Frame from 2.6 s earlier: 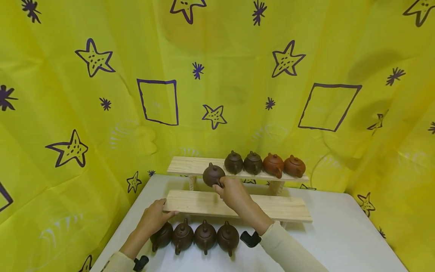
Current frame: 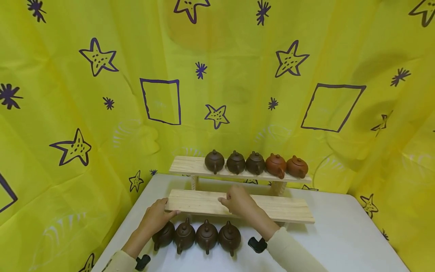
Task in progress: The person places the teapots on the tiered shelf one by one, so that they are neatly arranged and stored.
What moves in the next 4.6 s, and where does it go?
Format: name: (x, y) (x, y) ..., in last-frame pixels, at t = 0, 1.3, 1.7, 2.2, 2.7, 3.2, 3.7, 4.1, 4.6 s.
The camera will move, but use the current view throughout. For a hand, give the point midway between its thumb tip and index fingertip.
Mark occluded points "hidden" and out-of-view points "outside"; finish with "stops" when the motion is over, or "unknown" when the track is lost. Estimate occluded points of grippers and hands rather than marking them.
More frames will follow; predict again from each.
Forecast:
dark brown clay teapot: (229, 237) (229, 237) (229, 238) (229, 239) (228, 235) (216, 203) (197, 179) (194, 167) (191, 163)
right hand: (228, 205) (236, 257) (235, 257) (234, 259) (236, 256) (225, 221) (203, 194) (197, 182) (193, 176)

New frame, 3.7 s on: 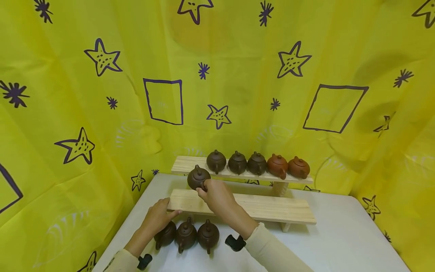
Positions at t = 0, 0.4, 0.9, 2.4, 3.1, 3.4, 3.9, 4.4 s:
dark brown clay teapot: (198, 178) (196, 167) (193, 163) stops
dark brown clay teapot: (208, 235) (208, 235) (208, 235) (208, 235) (208, 235) (206, 234) (208, 236) (214, 248)
right hand: (205, 194) (198, 181) (195, 175) (196, 178) (206, 238) (212, 248) (215, 252) (224, 265)

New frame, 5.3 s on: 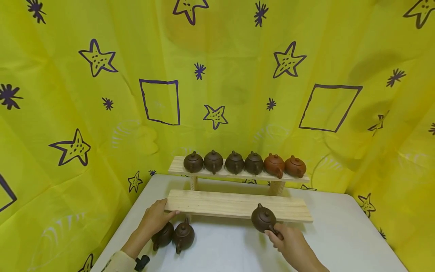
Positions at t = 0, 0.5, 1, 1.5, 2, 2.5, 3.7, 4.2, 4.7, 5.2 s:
dark brown clay teapot: (263, 218) (280, 205) stops
dark brown clay teapot: (184, 235) (184, 235) (184, 235) (184, 235) (184, 235) (184, 235) (185, 237) (186, 242) (201, 247) (219, 220)
right hand: (273, 238) (288, 222) (288, 220) (288, 222) (271, 247) (208, 261) (193, 251) (196, 256) (212, 262) (228, 237)

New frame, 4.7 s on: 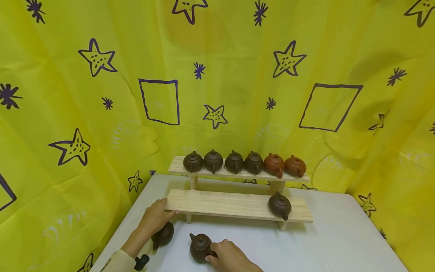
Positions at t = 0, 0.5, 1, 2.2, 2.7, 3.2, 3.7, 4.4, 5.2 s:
dark brown clay teapot: (200, 247) (219, 220) (238, 201) (245, 200) stops
right hand: (212, 262) (227, 237) (246, 215) (250, 213) (249, 222) (235, 238) (189, 249) (161, 253) (169, 247)

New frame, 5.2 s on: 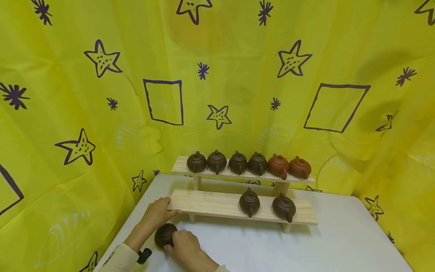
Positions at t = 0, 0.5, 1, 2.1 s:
dark brown clay teapot: (165, 236) (167, 239) (187, 242) (216, 202)
right hand: (172, 247) (176, 252) (196, 255) (220, 215)

